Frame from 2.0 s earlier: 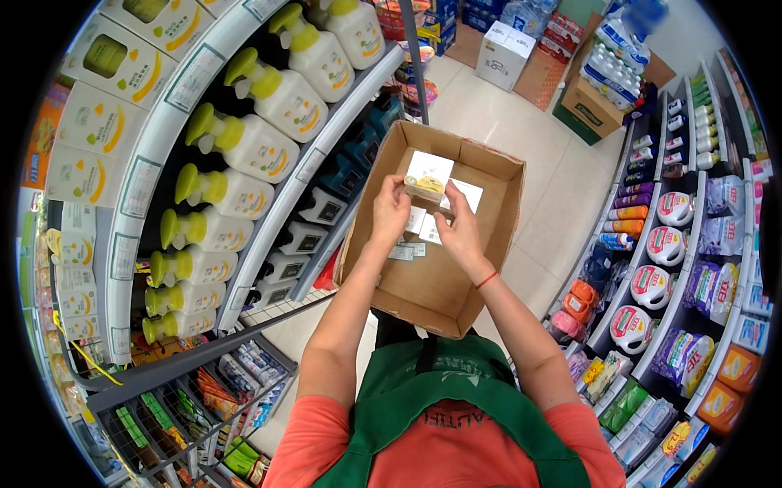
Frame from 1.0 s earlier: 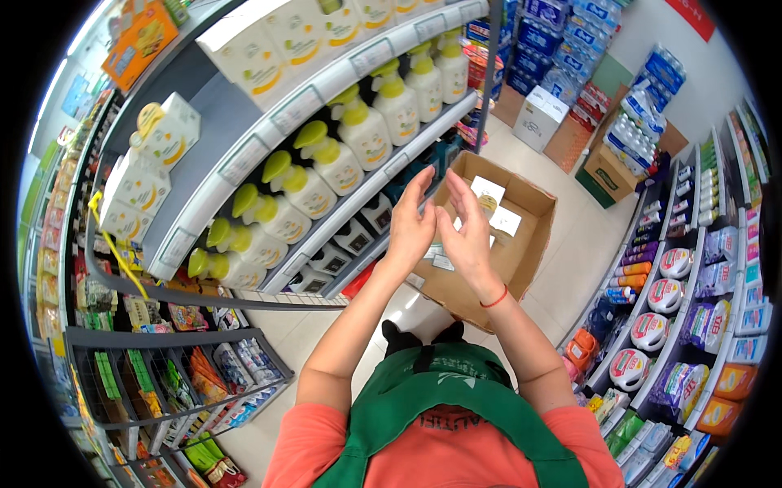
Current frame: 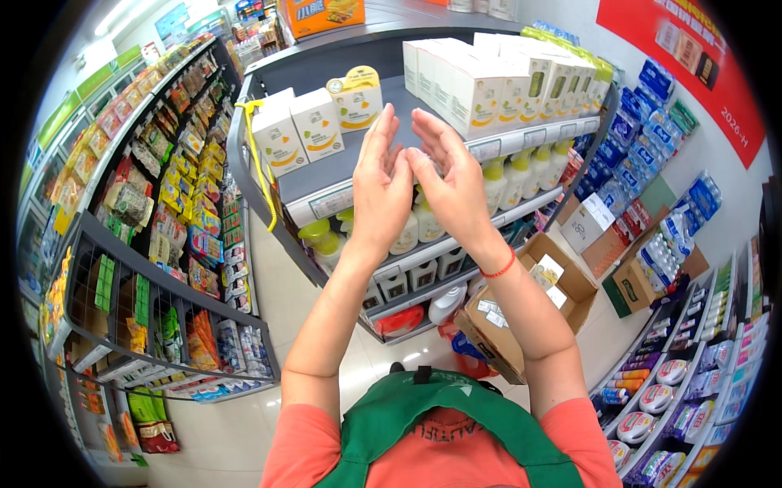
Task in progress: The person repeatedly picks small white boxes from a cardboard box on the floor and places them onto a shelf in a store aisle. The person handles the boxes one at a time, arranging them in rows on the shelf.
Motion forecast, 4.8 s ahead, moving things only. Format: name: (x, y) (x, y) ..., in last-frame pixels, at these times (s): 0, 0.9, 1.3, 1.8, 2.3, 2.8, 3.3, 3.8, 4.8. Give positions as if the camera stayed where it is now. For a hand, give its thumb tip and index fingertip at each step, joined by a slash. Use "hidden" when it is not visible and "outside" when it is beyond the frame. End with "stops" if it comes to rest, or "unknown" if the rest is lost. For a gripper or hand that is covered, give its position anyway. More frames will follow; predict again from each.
white box with round gold tag: (357, 100) (362, 102) (384, 107) (397, 96) (522, 146) (598, 239) (584, 281) (563, 289) (566, 291)
left hand: (404, 155)/(388, 108) (385, 126)/(352, 95) (394, 126)/(351, 95) (405, 131)/(369, 79) (513, 207)/(491, 131) (573, 271)/(583, 223) (565, 293)/(574, 266) (549, 298)/(556, 277) (560, 285)/(563, 258)
right hand: (412, 154)/(418, 115) (380, 85)/(384, 82) (407, 92)/(412, 85) (416, 110)/(426, 81) (534, 182)/(556, 146) (595, 265)/(616, 246) (580, 297)/(596, 284) (555, 306)/(569, 294) (564, 280)/(569, 267)

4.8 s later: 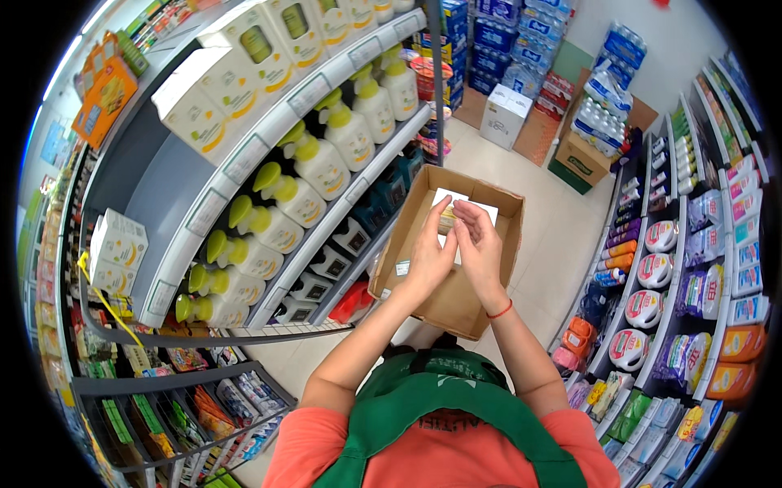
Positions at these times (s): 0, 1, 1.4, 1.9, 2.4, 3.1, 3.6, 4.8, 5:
small white box with yellow print: (123, 239) (123, 239) (123, 239) (122, 236) (110, 232) (294, 201) (424, 246) (481, 272) (481, 266)
left hand: (454, 230)/(445, 196) (197, 264)/(150, 239) (148, 268)/(108, 257) (144, 263)/(105, 250) (137, 263)/(100, 242) (299, 261)/(265, 211) (404, 274)/(403, 244) (470, 286)/(472, 271) (473, 281)/(473, 265)
right hand: (457, 222)/(458, 203) (185, 262)/(172, 234) (134, 255)/(127, 221) (121, 244)/(122, 200) (124, 233)/(115, 184) (309, 219)/(321, 148) (424, 259)/(440, 222) (477, 279)/(494, 260) (476, 272)/(493, 255)

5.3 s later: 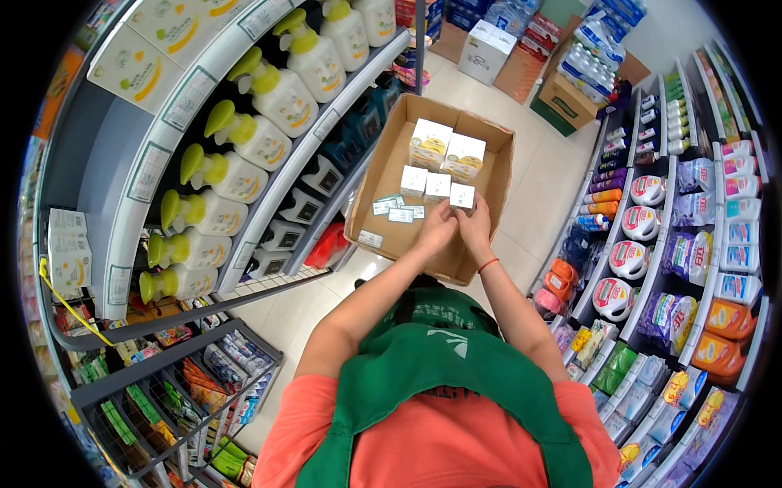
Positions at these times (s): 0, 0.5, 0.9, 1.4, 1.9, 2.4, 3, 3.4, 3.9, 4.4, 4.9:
small white box with yellow print: (70, 264) (70, 264) (70, 264) (70, 264) (70, 264) (70, 264) (64, 262) (56, 260) (42, 255) (130, 186) (350, 170)
left hand: (454, 217)/(450, 198) (432, 206)/(429, 178) (392, 206)/(383, 169) (282, 225)/(245, 185) (171, 278)/(120, 256) (103, 290)/(67, 283) (86, 276)/(61, 265) (85, 272)/(55, 266) (96, 264)/(46, 256) (212, 241)/(131, 196) (351, 220)/(321, 159)
right hand: (458, 209)/(473, 192) (438, 199)/(446, 175) (398, 195)/(399, 167) (278, 212)/(262, 176) (161, 268)/(132, 241) (93, 282)/(69, 256) (73, 265)/(66, 226) (69, 260)/(59, 220) (77, 257)/(52, 202) (199, 222)/(176, 142) (375, 212)/(387, 164)

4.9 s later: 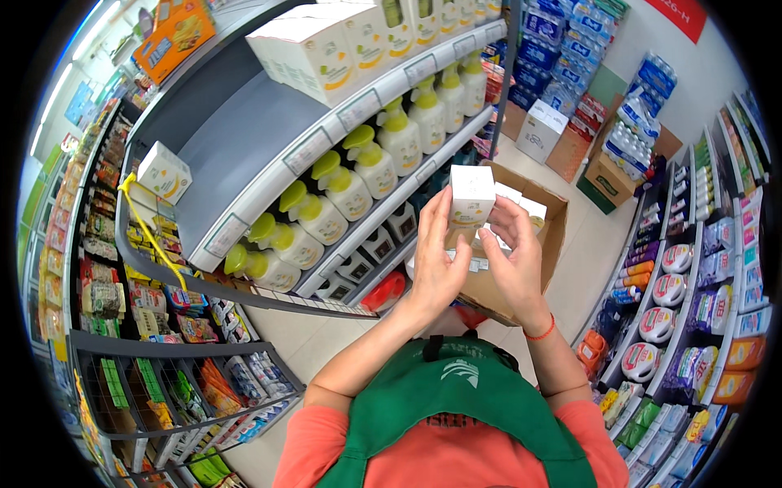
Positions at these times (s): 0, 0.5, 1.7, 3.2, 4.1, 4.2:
small white box with yellow print: (472, 196) (495, 240) (475, 259) stops
left hand: (458, 239)/(449, 186) (479, 263)/(480, 232) (468, 272)/(462, 257) (370, 233)/(345, 191) (199, 189)/(159, 173) (197, 188)/(157, 173)
right hand: (481, 232)/(493, 199) (496, 264)/(508, 239) (474, 275)/(484, 259) (369, 229)/(360, 195) (185, 184)/(183, 146) (182, 183)/(182, 144)

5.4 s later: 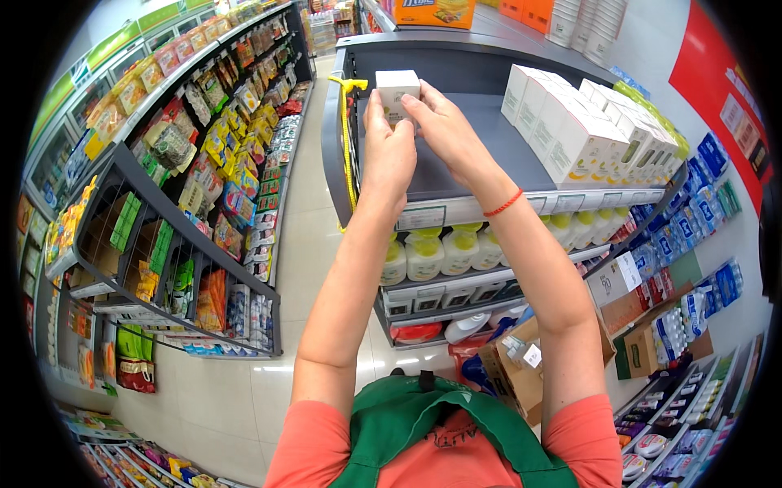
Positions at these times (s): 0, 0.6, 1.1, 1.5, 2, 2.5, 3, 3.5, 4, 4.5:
small white box with yellow print: (398, 96) (498, 111) (624, 222) (640, 294) (611, 344) (573, 365) (551, 371) stops
left hand: (407, 118)/(381, 90) (487, 141)/(466, 90) (585, 259)/(597, 200) (598, 315)/(618, 276) (575, 354)/(591, 330) (539, 372)/(552, 355) (522, 374)/(530, 363) (517, 374)/(524, 363) (525, 377)/(532, 365) (549, 339)/(564, 321)
right hand: (406, 96)/(401, 87) (504, 134)/(513, 97) (612, 258)/(637, 209) (621, 320)/(643, 288) (591, 360)/(610, 343) (556, 375)/(567, 366) (533, 379)/(541, 374) (531, 373)/(536, 370) (533, 377)/(540, 374) (558, 338)/(564, 323)

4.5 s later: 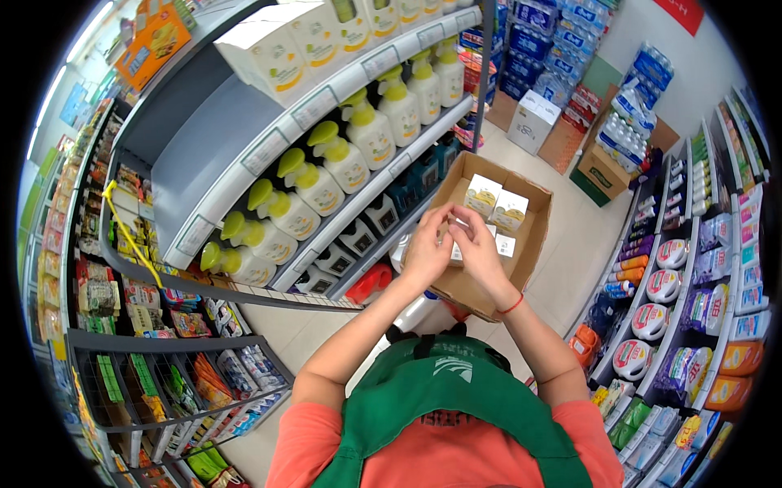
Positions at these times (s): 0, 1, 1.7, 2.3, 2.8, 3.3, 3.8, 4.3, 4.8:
tall white box with yellow print: (274, 61) (274, 61) (282, 58) (264, 64) (268, 40) (414, 93) (448, 154) (453, 191) (455, 209)
left hand: (445, 232)/(450, 204) (279, 100)/(258, 64) (279, 85)/(261, 53) (274, 89)/(243, 59) (288, 93)/(238, 38) (405, 135)/(385, 75) (431, 174)/(429, 135) (441, 203)/(442, 176) (442, 220)/(446, 199)
right hand: (451, 226)/(451, 207) (303, 72)/(310, 44) (298, 59)/(308, 34) (281, 65)/(289, 37) (300, 43)/(305, 1) (437, 108)/(443, 70) (467, 164)/(469, 140) (460, 206)/(467, 190) (450, 224)/(464, 206)

